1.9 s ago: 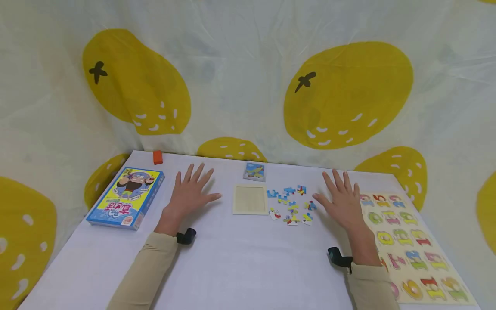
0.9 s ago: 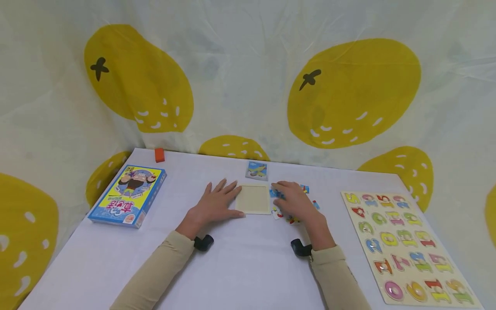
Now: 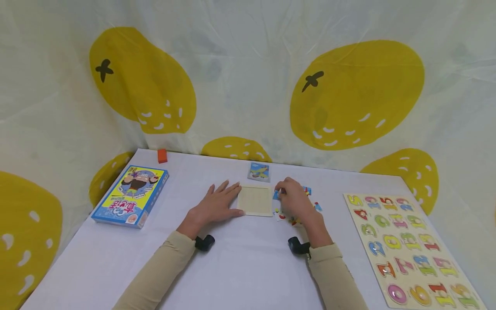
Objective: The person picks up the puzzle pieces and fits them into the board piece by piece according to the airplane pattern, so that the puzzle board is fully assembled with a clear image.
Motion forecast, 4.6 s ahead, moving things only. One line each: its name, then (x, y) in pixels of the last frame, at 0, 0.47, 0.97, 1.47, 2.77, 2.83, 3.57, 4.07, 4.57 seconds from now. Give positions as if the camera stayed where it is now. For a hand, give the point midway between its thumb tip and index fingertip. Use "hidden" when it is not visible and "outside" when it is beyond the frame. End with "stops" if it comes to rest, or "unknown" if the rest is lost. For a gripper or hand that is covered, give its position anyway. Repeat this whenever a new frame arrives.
light blue corner puzzle piece: (277, 195) (267, 193) (252, 193) (246, 194) stops
right hand: (283, 193) (274, 189) (260, 189) (254, 193) (265, 188) (268, 187) (298, 189) stops

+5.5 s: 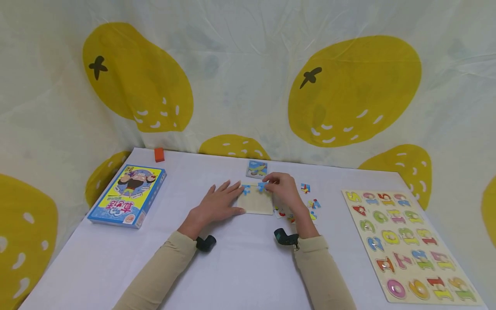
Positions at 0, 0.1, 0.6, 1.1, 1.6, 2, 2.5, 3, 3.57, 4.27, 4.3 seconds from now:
right hand: (270, 183) (267, 183) (262, 184) (262, 186) (263, 188) (263, 190) (265, 189) (274, 182) (305, 182) (310, 188) (310, 188)

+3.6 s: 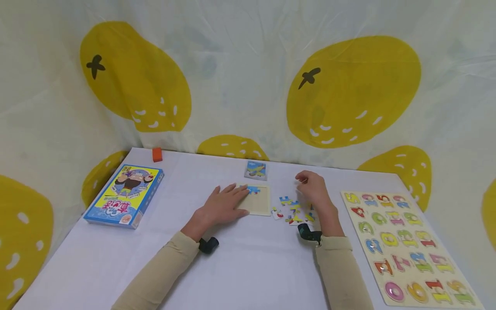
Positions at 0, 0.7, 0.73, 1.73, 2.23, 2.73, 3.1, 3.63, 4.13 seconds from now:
blue and red corner puzzle piece: (304, 189) (305, 189) (305, 189) (298, 187) (277, 187) (264, 191) stops
right hand: (303, 183) (309, 189) (309, 189) (301, 187) (282, 185) (270, 187) (269, 187) (268, 190) (269, 192)

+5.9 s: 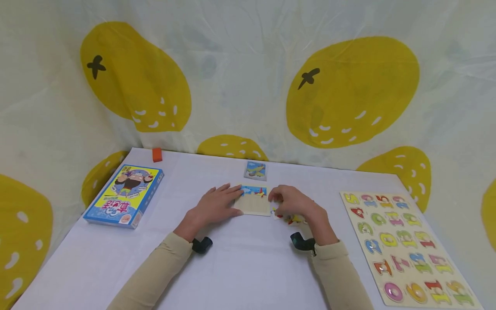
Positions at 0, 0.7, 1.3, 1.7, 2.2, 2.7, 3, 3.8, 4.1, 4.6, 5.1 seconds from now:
blue and yellow edge puzzle piece: hidden hidden (285, 199) (285, 199) (284, 200) (284, 200) (275, 195) (246, 198) stops
right hand: (278, 208) (281, 212) (291, 200) (294, 197) (291, 201) (292, 201) (282, 194) (255, 199) stops

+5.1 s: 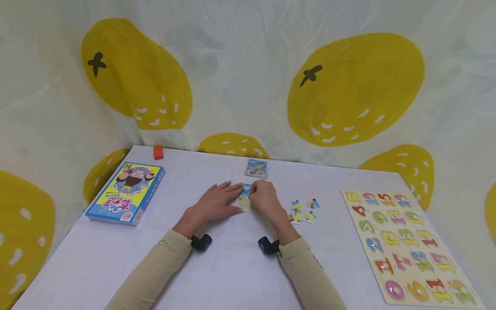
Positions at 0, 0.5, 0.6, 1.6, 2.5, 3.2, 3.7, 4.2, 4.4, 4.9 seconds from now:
yellow and blue airplane-body puzzle piece: (296, 205) (296, 205) (296, 205) (296, 205) hidden (297, 206) (298, 205) (295, 202) (290, 201) (281, 195)
right hand: (256, 196) (256, 197) (256, 197) (258, 196) (293, 198) (303, 208) (304, 206) (302, 204) (298, 200) (287, 192)

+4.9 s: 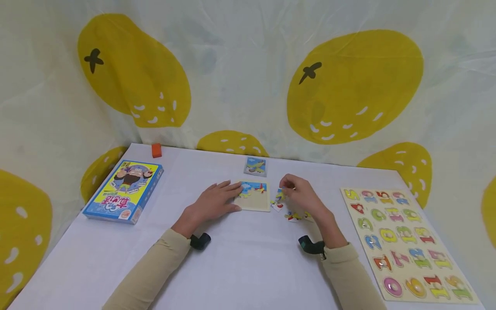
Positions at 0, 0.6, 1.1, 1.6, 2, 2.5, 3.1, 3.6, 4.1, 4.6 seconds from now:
yellow and blue airplane-body puzzle piece: (281, 193) (253, 192) (250, 192) (250, 193) (251, 193) stops
right hand: (287, 190) (263, 191) (259, 188) (257, 188) (260, 189) (263, 190) (274, 191) (280, 197) (288, 203) (297, 204)

